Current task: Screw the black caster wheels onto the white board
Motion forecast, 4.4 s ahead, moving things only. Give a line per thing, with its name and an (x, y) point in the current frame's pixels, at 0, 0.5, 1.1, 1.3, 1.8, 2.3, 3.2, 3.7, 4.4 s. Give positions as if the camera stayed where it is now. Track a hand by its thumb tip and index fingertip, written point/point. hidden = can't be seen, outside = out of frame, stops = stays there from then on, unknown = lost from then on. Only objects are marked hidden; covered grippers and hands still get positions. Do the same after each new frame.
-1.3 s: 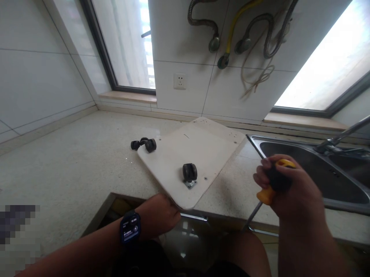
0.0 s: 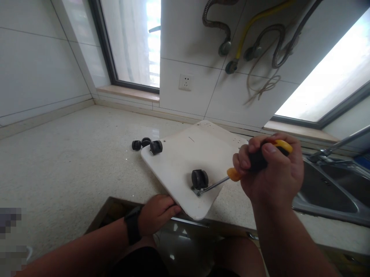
yellow and black screwdriver: (240, 170) (229, 168) (225, 165) (220, 166) (215, 169) (217, 172) (220, 166) (220, 166) (218, 170)
right hand: (256, 142)/(276, 141) (236, 142)/(249, 135) (220, 161)/(223, 134) (228, 161)/(215, 129) (228, 165)/(205, 130) (229, 171)/(208, 139) (227, 153)/(213, 124) (224, 157)/(214, 126) (233, 163)/(217, 120)

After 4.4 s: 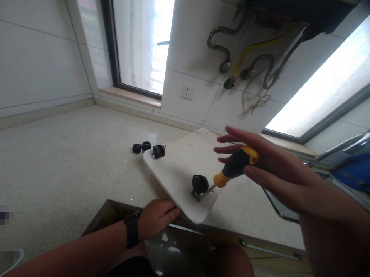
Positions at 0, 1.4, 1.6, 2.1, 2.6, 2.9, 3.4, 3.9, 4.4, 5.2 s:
yellow and black screwdriver: (225, 174) (224, 172) (223, 180) (225, 175) (222, 180) (221, 183) (218, 187) (221, 181) (224, 182) (220, 185)
right hand: (237, 168)/(225, 132) (241, 166)/(227, 137) (235, 183)/(230, 155) (233, 173)/(225, 140) unknown

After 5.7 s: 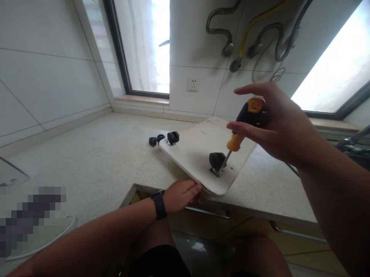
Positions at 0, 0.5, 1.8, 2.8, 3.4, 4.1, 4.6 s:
right hand: (227, 126)/(233, 99) (230, 131)/(232, 100) (228, 127)/(229, 109) (237, 129)/(224, 99) (235, 130)/(233, 105) (232, 127)/(239, 108) (242, 137)/(234, 111)

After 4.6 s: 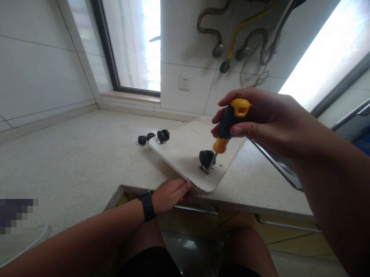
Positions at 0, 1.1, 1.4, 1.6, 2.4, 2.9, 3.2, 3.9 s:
right hand: (228, 131)/(222, 106) (218, 128)/(234, 102) (229, 133)/(217, 96) (220, 133)/(219, 105) (223, 128)/(221, 100) (226, 132)/(229, 101) (228, 135)/(237, 102) (221, 129)/(225, 99)

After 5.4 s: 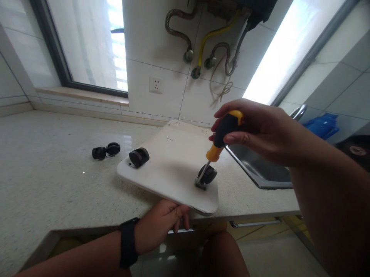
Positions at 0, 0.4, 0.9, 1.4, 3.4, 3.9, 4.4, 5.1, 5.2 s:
yellow and black screwdriver: (217, 147) (217, 146) (211, 139) (215, 143) (214, 148) (235, 147) (247, 161) (233, 157) (231, 155)
right hand: (221, 139)/(215, 119) (206, 126)/(223, 128) (208, 130)/(203, 113) (202, 129)/(220, 122) (204, 132)/(223, 122) (246, 113)/(261, 115) (257, 134)/(269, 131) (241, 141)/(240, 131) (231, 140)/(240, 133)

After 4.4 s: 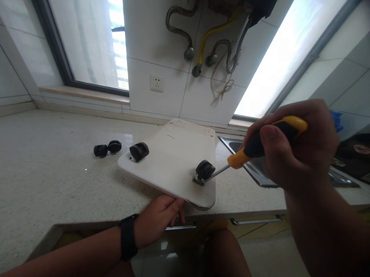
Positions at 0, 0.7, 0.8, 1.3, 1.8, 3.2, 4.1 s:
yellow and black screwdriver: (245, 155) (232, 151) (230, 150) (227, 150) (229, 149) (227, 148) (258, 158)
right hand: (255, 129)/(268, 126) (239, 136)/(238, 125) (230, 135)/(239, 128) (242, 138)/(228, 109) (233, 132)/(235, 107) (227, 146)/(236, 120) (255, 136)/(265, 133)

